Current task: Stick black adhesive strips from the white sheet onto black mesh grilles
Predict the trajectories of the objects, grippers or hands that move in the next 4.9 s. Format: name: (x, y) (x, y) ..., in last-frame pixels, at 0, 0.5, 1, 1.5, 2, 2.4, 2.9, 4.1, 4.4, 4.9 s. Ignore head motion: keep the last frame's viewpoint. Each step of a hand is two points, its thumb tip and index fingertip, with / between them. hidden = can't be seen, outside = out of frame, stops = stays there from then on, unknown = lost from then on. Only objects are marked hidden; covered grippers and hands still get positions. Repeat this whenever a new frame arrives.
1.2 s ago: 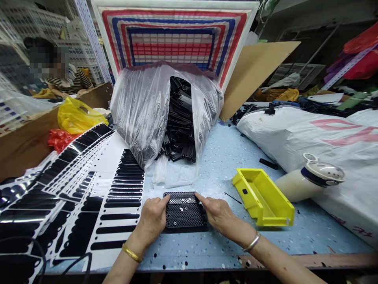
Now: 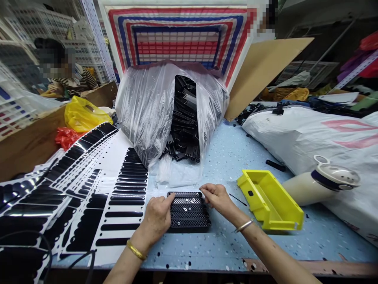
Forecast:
left hand: (165, 203)/(175, 194) (160, 207)/(175, 195) (160, 207)/(175, 195) (161, 208)/(175, 195) (154, 210)/(170, 194) (160, 205)/(173, 194) (173, 211)/(187, 201) (160, 211)/(177, 200) (149, 212)/(169, 199) (157, 214)/(170, 200)
right hand: (202, 189)/(198, 193) (214, 209)/(198, 194) (217, 210)/(199, 195) (217, 213)/(199, 194) (215, 211)/(198, 193) (211, 204)/(197, 194) (213, 217)/(193, 199) (218, 217)/(200, 200) stops

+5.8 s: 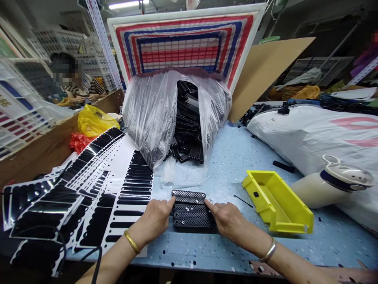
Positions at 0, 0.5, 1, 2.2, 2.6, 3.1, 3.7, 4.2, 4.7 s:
left hand: (161, 211)/(174, 196) (162, 210)/(175, 199) (177, 212)/(185, 208) (176, 212)/(183, 207) (174, 213)/(182, 208) (165, 220)/(180, 208) (165, 216)/(175, 207) (163, 213)/(175, 205) (159, 223)/(174, 207)
right hand: (219, 212)/(203, 201) (212, 207)/(204, 204) (209, 208)/(195, 201) (217, 215)/(206, 204) (224, 229)/(205, 208) (224, 227)/(205, 208) (223, 226)/(203, 208) (222, 225)/(203, 207) (219, 221)/(203, 208)

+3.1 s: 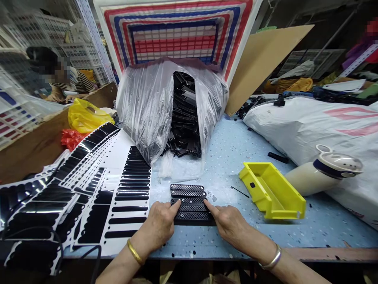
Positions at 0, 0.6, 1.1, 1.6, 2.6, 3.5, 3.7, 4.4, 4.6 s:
left hand: (165, 214)/(179, 201) (164, 210)/(174, 201) (163, 207)/(174, 199) (159, 218)/(173, 201) (176, 208)/(179, 212) (163, 225)/(179, 208) (163, 225)/(178, 208) (162, 225)/(178, 208) (159, 226)/(176, 209)
right hand: (222, 217)/(203, 200) (221, 217)/(202, 200) (220, 215)/(202, 200) (217, 212)/(202, 200) (206, 206)/(201, 206) (223, 227)/(202, 208) (226, 230)/(204, 208) (228, 226)/(208, 207) (228, 226)/(209, 207)

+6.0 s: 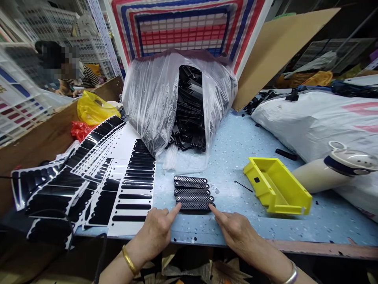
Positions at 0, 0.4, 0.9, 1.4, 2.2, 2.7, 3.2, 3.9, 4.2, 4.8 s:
right hand: (230, 221)/(209, 205) (225, 216)/(211, 203) (281, 190)/(278, 190) (264, 180)/(264, 187) (223, 206)/(218, 207) (212, 209)/(207, 202) (230, 228)/(208, 206) (224, 218)/(211, 202) (220, 198)/(214, 197) (214, 184)/(206, 181)

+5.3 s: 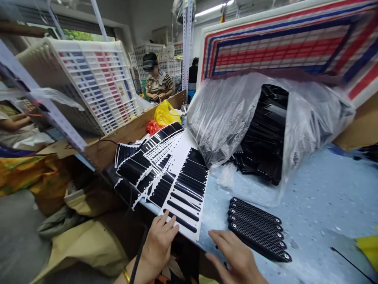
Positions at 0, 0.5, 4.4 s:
black adhesive strip: (180, 221) (180, 221) outside
left hand: (171, 237)/(182, 228) (165, 210)/(162, 214) (254, 279)/(235, 274)
right hand: (215, 251)/(208, 235) (185, 231)/(186, 218) outside

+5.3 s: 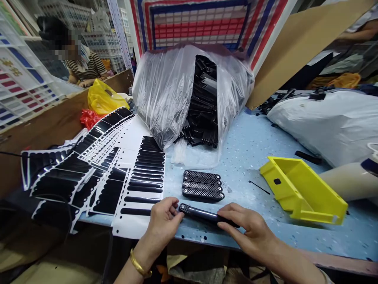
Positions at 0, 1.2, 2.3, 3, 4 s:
black mesh grille: (204, 215) (196, 212) (193, 212) (196, 211) (199, 211)
black adhesive strip: (204, 213) (195, 209) (193, 210) (195, 210) (196, 210)
left hand: (181, 212)/(181, 205) (183, 212)/(184, 206) (182, 204)/(184, 206) stops
right hand: (222, 218)/(215, 218) (212, 213)/(206, 214) (209, 213)/(205, 216) (209, 215)/(203, 209) (215, 216)/(208, 208)

